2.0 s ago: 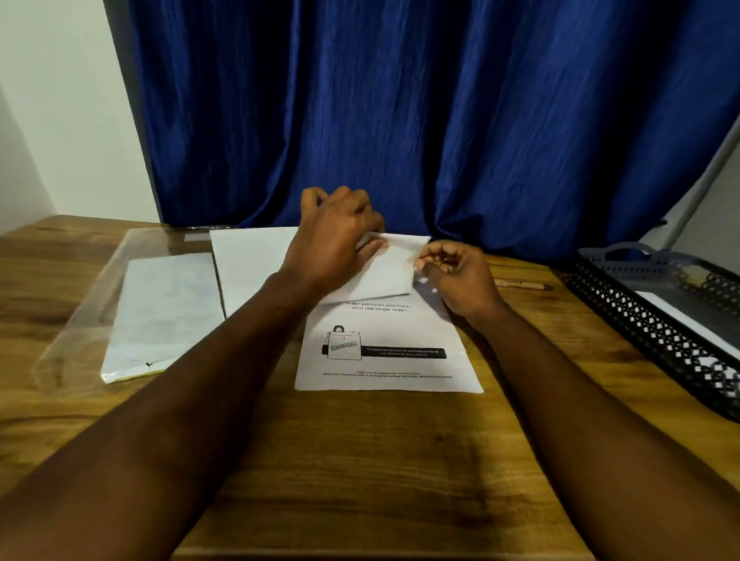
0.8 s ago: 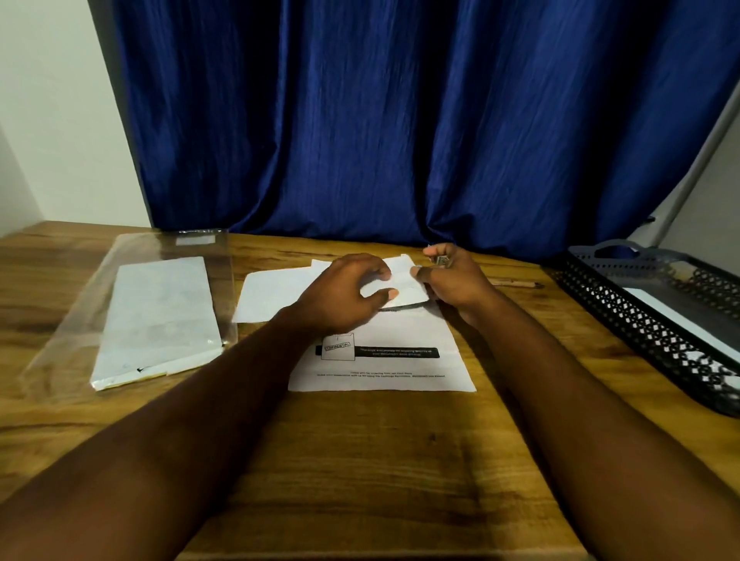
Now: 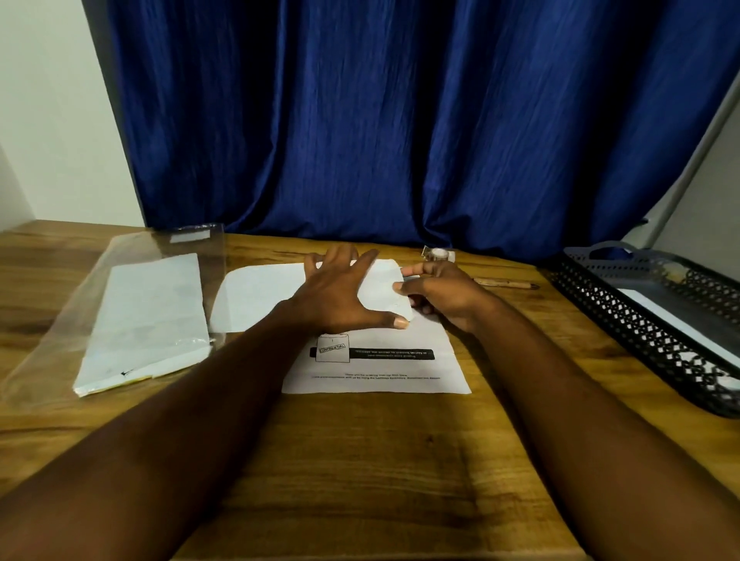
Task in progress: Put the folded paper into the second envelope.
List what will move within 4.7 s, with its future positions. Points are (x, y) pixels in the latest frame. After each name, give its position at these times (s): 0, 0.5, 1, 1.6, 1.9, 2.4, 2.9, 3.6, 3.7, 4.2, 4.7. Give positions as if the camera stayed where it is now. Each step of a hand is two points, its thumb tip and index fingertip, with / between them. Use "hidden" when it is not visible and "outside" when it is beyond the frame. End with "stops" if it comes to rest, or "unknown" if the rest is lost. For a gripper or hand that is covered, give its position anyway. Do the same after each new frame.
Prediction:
left hand: (401, 318)/(377, 249) (400, 306)/(388, 274) (409, 323)/(389, 271) (388, 289)/(383, 275) (387, 285)/(384, 276) (379, 290)/(373, 284) (378, 289)/(371, 281) (384, 298)/(379, 292) (384, 297)/(379, 291) (398, 307)/(389, 296) (407, 301)/(405, 283)
right hand: (396, 287)/(399, 276) (400, 296)/(397, 281) (394, 288)/(396, 272) (399, 297)/(403, 275) (386, 296)/(388, 274) (409, 260)/(403, 258) (400, 284)/(401, 263) (430, 260)/(413, 269) (438, 241)/(426, 266) (403, 284)/(412, 303) (404, 303)/(409, 292)

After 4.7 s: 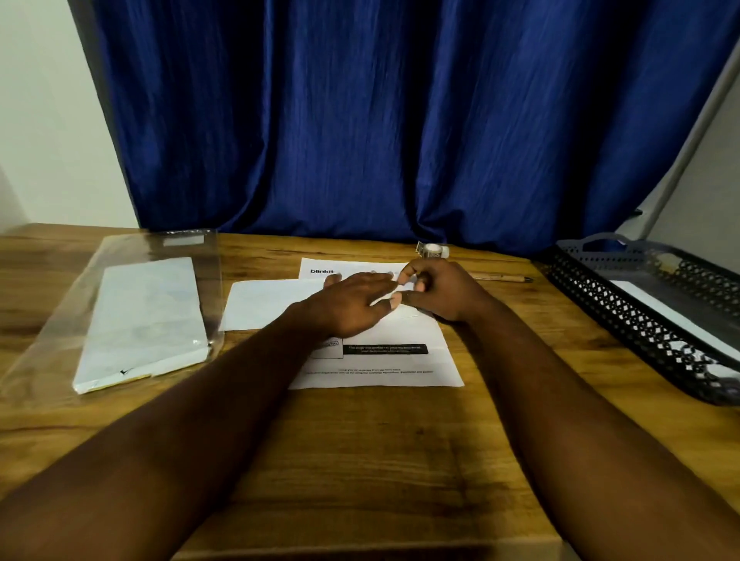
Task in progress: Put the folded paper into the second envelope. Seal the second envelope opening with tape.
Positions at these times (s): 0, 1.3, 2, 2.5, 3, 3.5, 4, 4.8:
small roll of printed tape: (434, 250) (432, 251) (420, 248) (370, 243) (377, 249) (372, 246) (403, 239) (428, 248)
left hand: (399, 296)/(398, 278) (405, 282)/(396, 273) (398, 275)/(384, 267) (377, 255)/(359, 232) (381, 260)/(368, 241) (377, 256)/(362, 240) (383, 259)/(366, 242) (392, 279)/(379, 261)
right hand: (397, 299)/(402, 288) (431, 257)/(431, 251) (424, 250)/(432, 246) (380, 247)/(371, 248) (388, 235)/(384, 229) (391, 239)/(385, 239) (404, 235)/(398, 234) (429, 236)/(423, 235)

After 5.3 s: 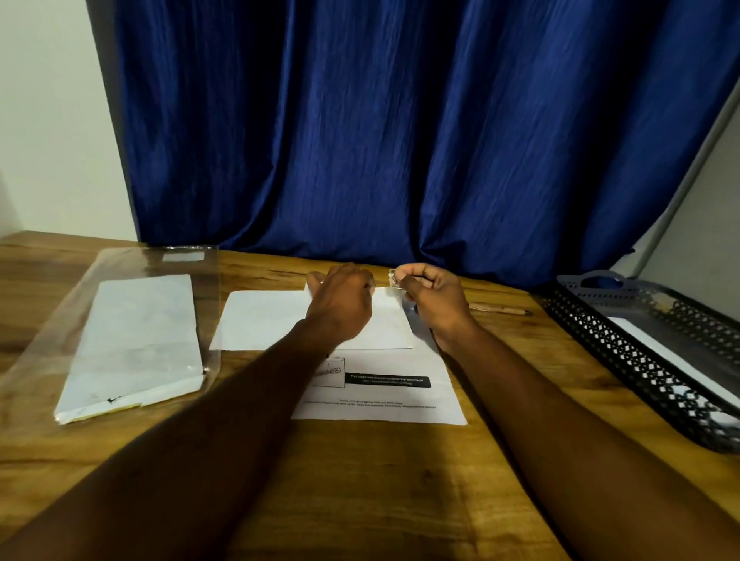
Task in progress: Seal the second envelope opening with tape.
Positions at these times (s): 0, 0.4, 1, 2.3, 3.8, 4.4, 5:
white envelope: (301, 317) (299, 309) (302, 306) (305, 305) (306, 309) (344, 292) (363, 267)
stamp-like piece of tape: (393, 278) (392, 291) (394, 283) (395, 279) (397, 289) (421, 280) (430, 273)
left hand: (363, 287)/(372, 291) (368, 271)/(374, 278) (382, 271)/(382, 274) (388, 270)/(385, 274) (393, 290)/(385, 257) (394, 288)/(376, 243) (353, 270)/(329, 270)
right hand: (405, 279)/(401, 276) (398, 293)/(400, 288) (394, 285)/(408, 269) (391, 280)/(416, 261) (398, 295)/(395, 287) (424, 273)/(419, 275) (432, 274)/(424, 272)

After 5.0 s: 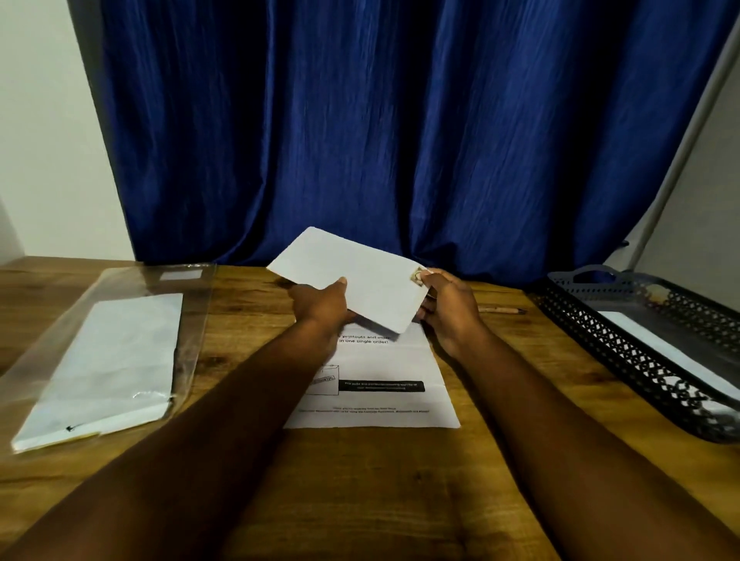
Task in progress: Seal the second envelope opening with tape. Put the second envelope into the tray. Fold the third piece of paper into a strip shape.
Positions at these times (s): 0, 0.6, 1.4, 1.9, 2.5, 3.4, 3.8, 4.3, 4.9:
white envelope: (353, 274) (396, 292) (667, 302) (650, 346) stops
stamp-like piece of tape: (420, 276) (448, 342) hidden hidden hidden hidden hidden hidden hidden
left hand: (344, 278)/(321, 279) (379, 284)/(362, 273) (619, 308)/(604, 318) (605, 336)/(599, 342) (586, 311)/(575, 323) (336, 314)/(322, 284) (350, 306)/(334, 289) (361, 305)/(348, 291) (343, 308)/(350, 282)
right hand: (422, 278)/(413, 276) (418, 277)/(414, 283) (695, 299)/(698, 306) (679, 366)/(677, 349) (605, 297)/(592, 293) (380, 320)/(382, 320) (375, 317)/(378, 312) (374, 315)/(377, 307) (371, 313)/(394, 270)

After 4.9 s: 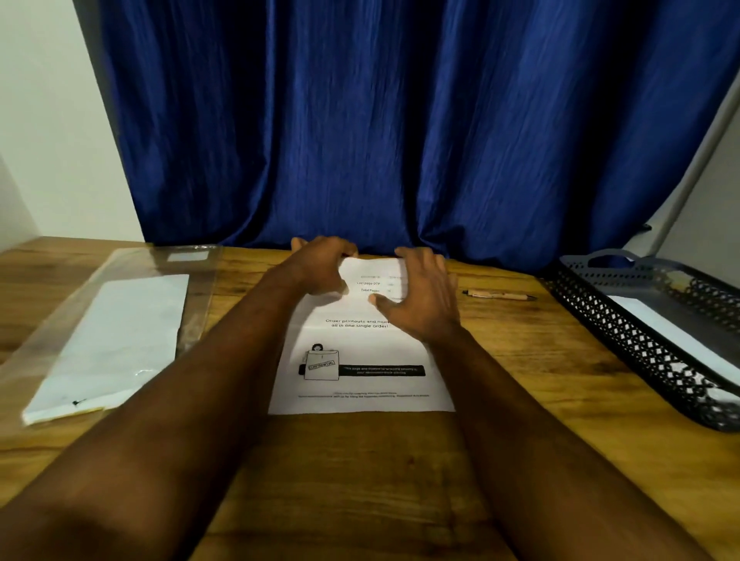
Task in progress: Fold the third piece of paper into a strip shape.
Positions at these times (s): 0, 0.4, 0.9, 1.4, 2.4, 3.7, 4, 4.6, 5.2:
printed sheet of paper: (362, 333) (358, 344) (354, 349) (358, 346) (351, 330) (359, 317) (369, 316) (356, 317) (363, 303)
left hand: (346, 291)/(353, 265) (333, 298)/(343, 297) (352, 296)/(345, 308) (349, 303)/(341, 286) (356, 279)/(346, 271) (348, 302)/(340, 293) (350, 301)/(333, 276) (355, 303)/(333, 269) (352, 297)/(341, 275)
right hand: (374, 297)/(399, 254) (403, 298)/(387, 294) (385, 275)/(383, 278) (390, 304)/(399, 299) (372, 307)/(385, 263) (373, 298)/(376, 281) (401, 296)/(408, 281) (364, 308)/(379, 279) (381, 293)/(389, 274)

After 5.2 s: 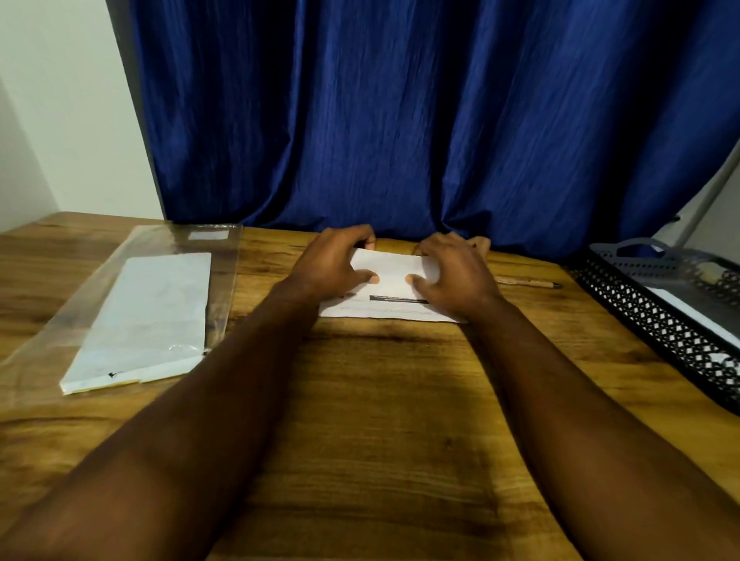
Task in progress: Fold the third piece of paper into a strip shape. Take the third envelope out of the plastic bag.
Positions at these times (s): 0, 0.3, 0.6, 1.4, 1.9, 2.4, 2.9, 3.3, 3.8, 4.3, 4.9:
stack of white envelopes: (148, 318) (148, 318) (148, 318) (148, 318) (148, 318) (148, 318) (148, 318) (148, 318) (148, 318) (135, 326) (91, 334)
left hand: (379, 279)/(369, 257) (370, 273)/(372, 268) (366, 283)/(366, 284) (366, 282)/(363, 263) (365, 280)/(350, 253) (259, 286)/(253, 270) (144, 379)/(173, 329) (130, 358)/(153, 336) (121, 366)/(155, 327) (127, 322)/(149, 316) (111, 340)/(129, 305)
right hand: (408, 276)/(415, 257) (424, 265)/(421, 265) (432, 283)/(415, 281) (403, 281)/(411, 265) (426, 271)/(428, 259) (296, 311)/(288, 304) (163, 387)/(163, 351) (152, 376)/(144, 355) (141, 382)/(135, 362) (145, 365)/(143, 359) (115, 314)/(104, 320)

